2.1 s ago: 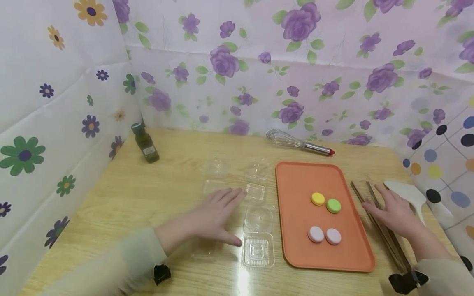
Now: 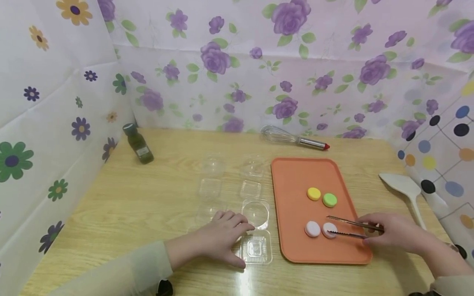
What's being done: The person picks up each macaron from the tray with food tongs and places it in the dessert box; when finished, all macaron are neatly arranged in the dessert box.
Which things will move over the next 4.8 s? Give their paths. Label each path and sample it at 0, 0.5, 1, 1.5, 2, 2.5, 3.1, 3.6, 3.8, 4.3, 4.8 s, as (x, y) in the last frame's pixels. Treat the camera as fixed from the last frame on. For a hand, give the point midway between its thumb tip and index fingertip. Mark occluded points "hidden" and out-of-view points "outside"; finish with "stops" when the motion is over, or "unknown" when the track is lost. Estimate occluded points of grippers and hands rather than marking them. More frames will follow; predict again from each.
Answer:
metal food tongs: (373, 229) (375, 232) (355, 227) (314, 239) (308, 241) (308, 242) (342, 230) (357, 231) (356, 232) (347, 226) (302, 223)
pale pink macaron: (330, 230) (327, 227) (306, 223) (264, 239) (257, 245) stops
pale pink macaron: (313, 229) (313, 229) (313, 229) (313, 229) (313, 229) (313, 229) (313, 229) (313, 229) (309, 228) (301, 221) (255, 220)
left hand: (247, 244) (247, 244) (250, 245) (249, 243) (249, 243) (249, 243) (231, 235) (210, 235) (203, 236) (198, 239) (198, 240)
right hand: (352, 229) (347, 231) (328, 226) (289, 239) (282, 243) (281, 244) (313, 228) (328, 228) (328, 231) (319, 225) (276, 222)

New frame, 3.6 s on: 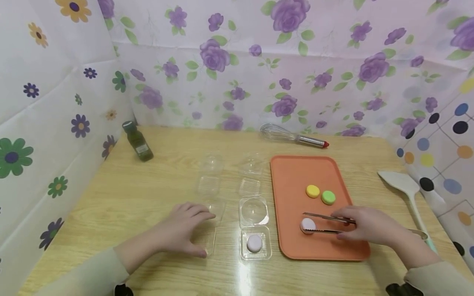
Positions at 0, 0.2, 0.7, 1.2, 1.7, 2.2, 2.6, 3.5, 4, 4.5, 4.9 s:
metal food tongs: (354, 227) (354, 228) (345, 222) (300, 218) (260, 226) (251, 232) (249, 233) (297, 220) (345, 207) (369, 206) (370, 208)
pale pink macaron: (308, 225) (308, 225) (300, 218) (253, 217) (214, 232) (204, 237) stops
left hand: (209, 232) (203, 233) (198, 236) (197, 237) (198, 237) (198, 237) (199, 237) (209, 215) (230, 193) (241, 178) unknown
right hand: (327, 226) (327, 228) (318, 223) (275, 219) (239, 229) (228, 236) (227, 238) (273, 221) (320, 204) (342, 202) (343, 204)

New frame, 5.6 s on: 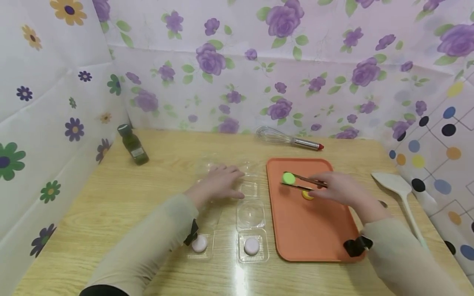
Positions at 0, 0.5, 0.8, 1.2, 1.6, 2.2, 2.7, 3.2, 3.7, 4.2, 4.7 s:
metal food tongs: (330, 188) (291, 187) (288, 188) (288, 187) (288, 187) (292, 185) (284, 185) (286, 188) (304, 186) (340, 193) (354, 201)
green macaron: (289, 178) (252, 183) (250, 185) (249, 186) (250, 187) (249, 187) (244, 189) (248, 190) stops
right hand: (303, 186) (267, 187) (265, 188) (264, 188) (264, 188) (269, 186) (266, 189) (267, 192) (283, 186) (314, 191) (327, 199)

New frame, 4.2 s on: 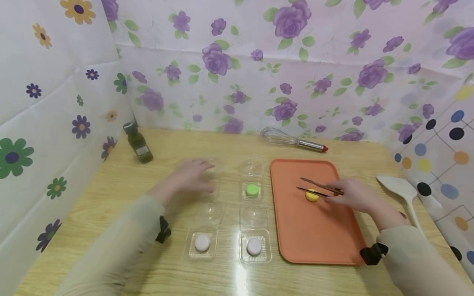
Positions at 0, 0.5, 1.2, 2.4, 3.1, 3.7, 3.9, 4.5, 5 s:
metal food tongs: (344, 196) (358, 203) (332, 190) (253, 182) (245, 183) (245, 183) (246, 181) (284, 175) (326, 182)
yellow macaron: (312, 195) (312, 194) (289, 179) (214, 180) (207, 182) stops
left hand: (213, 175) (204, 178) (204, 180) (204, 180) (204, 180) (204, 180) (204, 180) (204, 179) (205, 176)
right hand: (318, 193) (331, 201) (308, 189) (235, 184) (225, 186) (226, 185) (229, 183) (266, 174) (304, 181)

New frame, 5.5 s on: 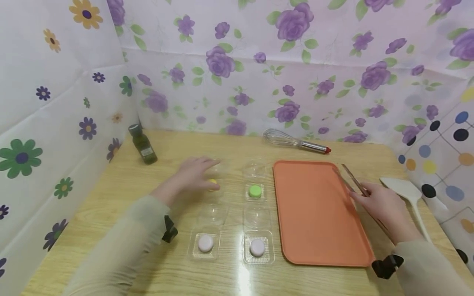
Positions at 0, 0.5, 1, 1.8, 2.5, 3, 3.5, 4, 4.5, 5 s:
metal food tongs: (370, 204) (380, 218) (381, 222) stops
left hand: (218, 172) (225, 172) (228, 172) (237, 164) (245, 165) (245, 163) (246, 161) (248, 160) (252, 163) (248, 164)
right hand: (347, 193) (363, 199) (361, 195) (277, 162) (260, 162) (259, 162) (260, 161) (266, 157) (264, 161) (262, 168)

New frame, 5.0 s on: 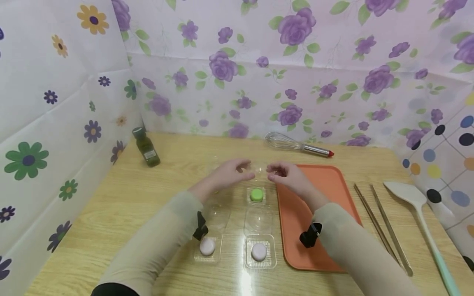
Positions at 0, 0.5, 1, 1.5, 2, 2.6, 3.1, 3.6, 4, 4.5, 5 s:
clear domed plastic lid: (258, 171) (257, 181) (257, 190) stops
clear domed plastic lid: (258, 221) (258, 221) (258, 221) (258, 221) (258, 221) (258, 221) (258, 221) (259, 219) (258, 214) (257, 208) (256, 209)
left hand: (250, 167) (250, 178) (249, 187) (249, 186) (250, 185) (247, 188) (246, 207) (247, 214) (249, 208) (249, 203) (250, 204)
right hand: (264, 171) (261, 181) (261, 189) (261, 189) (261, 187) (269, 189) (269, 208) (267, 215) (266, 209) (268, 199) (265, 199)

